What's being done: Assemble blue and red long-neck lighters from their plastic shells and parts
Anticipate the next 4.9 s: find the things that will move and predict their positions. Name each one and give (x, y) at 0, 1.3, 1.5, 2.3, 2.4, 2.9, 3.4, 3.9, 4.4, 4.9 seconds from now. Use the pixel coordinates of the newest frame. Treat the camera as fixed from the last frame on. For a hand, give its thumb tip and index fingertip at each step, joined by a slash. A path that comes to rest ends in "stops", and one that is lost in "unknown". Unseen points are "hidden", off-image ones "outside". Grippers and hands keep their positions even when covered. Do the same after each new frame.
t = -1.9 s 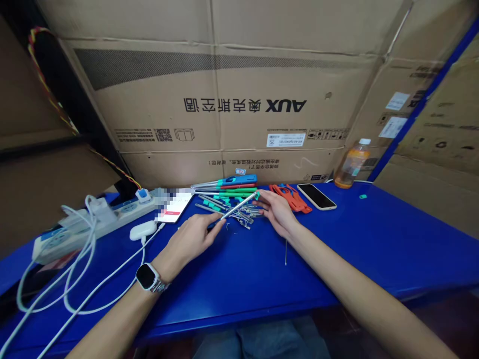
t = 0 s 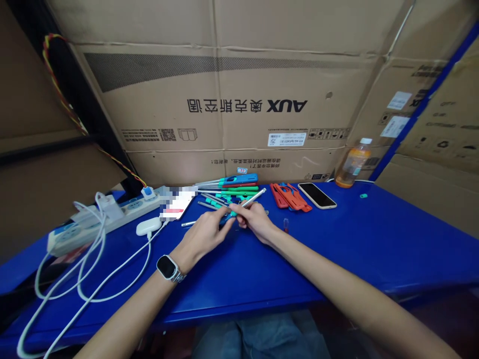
silver metal lighter neck tube: (251, 199) (249, 200) (251, 200) (210, 161) (204, 164) (199, 222) (201, 237) stops
small green collar: (234, 213) (229, 218) (229, 220) (223, 192) (224, 193) (224, 224) (219, 238) stops
blue lighter body with green trigger: hidden (234, 204) (234, 204) (228, 230) (236, 221) (249, 232) (249, 240) stops
blue plastic lighter shell: hidden hidden hidden hidden (242, 202) (242, 202) (234, 201) (233, 188) (239, 175) (236, 179)
left hand: (235, 219)/(234, 215) (231, 224)/(234, 205) (234, 224)/(235, 206) (220, 179)/(228, 192) (219, 181)/(229, 193) (216, 218)/(208, 239) (220, 208)/(224, 209) (219, 193)/(224, 189) (226, 176)/(231, 175) (226, 181)/(230, 180)
right hand: (229, 205)/(239, 213) (228, 214)/(235, 214) (227, 214)/(237, 217) (225, 232)/(228, 222) (230, 231)/(232, 220) (247, 240)/(245, 225) (242, 213)/(245, 211) (237, 193)/(235, 187) (248, 176)/(245, 174) (247, 180)/(244, 176)

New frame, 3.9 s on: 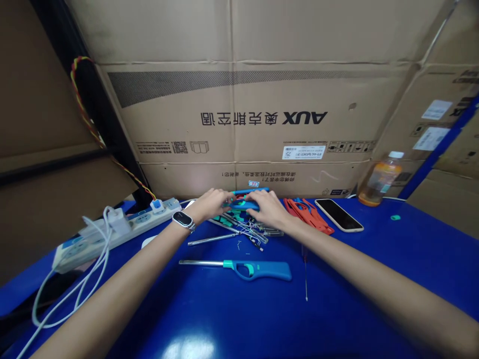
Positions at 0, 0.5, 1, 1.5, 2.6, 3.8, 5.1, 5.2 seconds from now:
blue plastic lighter shell: (244, 205) (250, 190) (247, 194) (253, 192) (252, 186) hidden hidden hidden
screwdriver with clear and red handle: (305, 267) (305, 267) (305, 267) (305, 267) (305, 267) (305, 267) (259, 221) (260, 221)
left hand: (228, 208)/(234, 204) (236, 189)/(241, 189) (236, 196)/(240, 194) (237, 195)/(243, 194) (234, 191)/(238, 189) (247, 228)/(249, 229) (241, 264)/(245, 266) (243, 266)/(245, 264)
right hand: (248, 209)/(246, 202) (260, 190)/(256, 188) (259, 195)/(255, 190) (267, 193)/(262, 191) (267, 184)/(262, 182) (272, 227)/(270, 229) (253, 216)/(256, 207) (255, 219)/(258, 213)

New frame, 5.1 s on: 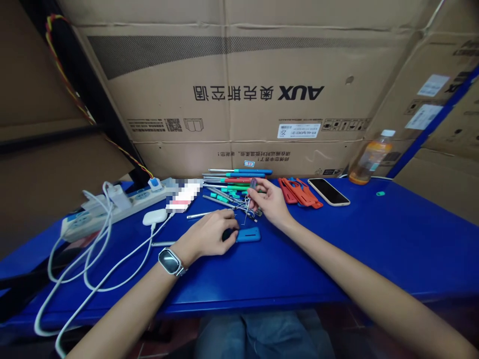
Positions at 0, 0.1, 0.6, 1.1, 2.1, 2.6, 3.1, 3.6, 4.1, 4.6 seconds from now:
left hand: (236, 232)/(239, 235) (237, 234)/(239, 233) (230, 227)/(235, 226) (240, 217)/(239, 220) (249, 223)/(248, 223) (253, 236)/(252, 226) (252, 237)/(250, 228) stops
right hand: (246, 189)/(250, 183) (248, 192)/(251, 187) (247, 197)/(251, 192) (259, 189)/(266, 187) (252, 196)/(260, 193) (255, 197)/(262, 195) (250, 200)/(256, 198) (244, 202)/(247, 201) (242, 200)/(260, 197) (245, 192)/(261, 195)

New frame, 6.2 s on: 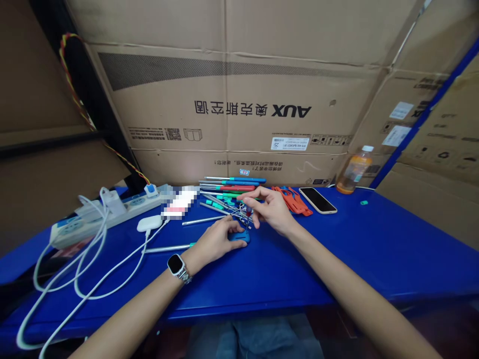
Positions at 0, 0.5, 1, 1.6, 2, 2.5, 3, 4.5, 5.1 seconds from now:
right hand: (243, 199)/(251, 202) (248, 197)/(246, 201) (253, 193)/(247, 197) (247, 193)/(245, 197) (237, 200)/(252, 202) (246, 199)/(247, 203) (248, 197)/(242, 199) (253, 196)/(247, 202) (237, 210)/(242, 207)

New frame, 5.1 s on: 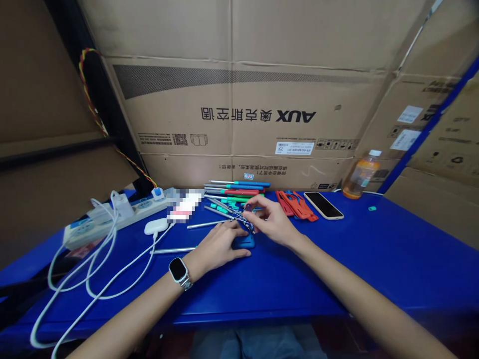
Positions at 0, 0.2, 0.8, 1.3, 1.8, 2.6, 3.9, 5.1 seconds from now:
silver metal lighter neck tube: (174, 250) (164, 248) (192, 212) (211, 178) (210, 182) (217, 182) stops
blue lighter body with green trigger: (242, 242) (233, 240) (248, 228) (247, 178) (247, 182) (253, 183) stops
screwdriver with clear and red handle: (248, 211) (260, 203) (266, 225) (270, 242) stops
red plastic lighter shell half: hidden hidden hidden hidden hidden (286, 205) (247, 233) (227, 244)
red plastic lighter shell half: hidden hidden hidden hidden hidden (285, 195) (249, 227) (225, 210)
left hand: (249, 253)/(250, 236) (232, 255)/(233, 230) (236, 231)/(244, 217) (232, 178)/(238, 176) (233, 183)/(239, 181) (264, 206)/(264, 207) (242, 236)/(242, 223) (217, 219)/(217, 206)
right hand: (241, 214)/(246, 212) (258, 211)/(255, 205) (264, 233)/(253, 215) (255, 182)/(252, 175) (258, 185)/(255, 180) (280, 208)/(276, 204) (264, 236)/(255, 226) (243, 241)/(246, 230)

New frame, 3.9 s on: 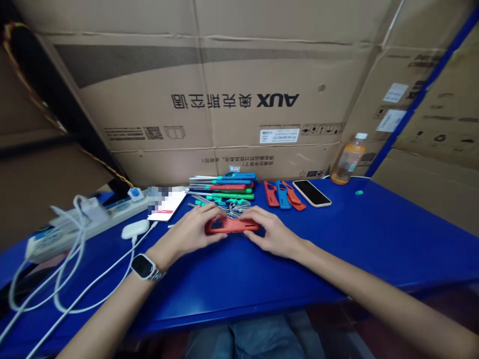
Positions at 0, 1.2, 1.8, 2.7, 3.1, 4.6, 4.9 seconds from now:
red plastic lighter shell half: (233, 228) (213, 242) (224, 242) (220, 244) stops
red plastic lighter shell half: (233, 222) (205, 207) (231, 197) stops
clear lighter fuel tank with thin tube: hidden hidden (238, 211) (238, 211) (245, 210) (221, 232) (220, 238)
left hand: (226, 232)/(226, 219) (197, 217)/(196, 204) (214, 250)/(213, 240) (215, 213)/(215, 215) (219, 212)/(219, 212) (201, 233)/(199, 238) (208, 245)/(211, 244)
right hand: (248, 231)/(238, 222) (228, 238)/(231, 226) (239, 200)/(240, 196) (251, 210)/(245, 209) (247, 213)/(249, 212) (226, 241)/(227, 241) (225, 244)/(225, 244)

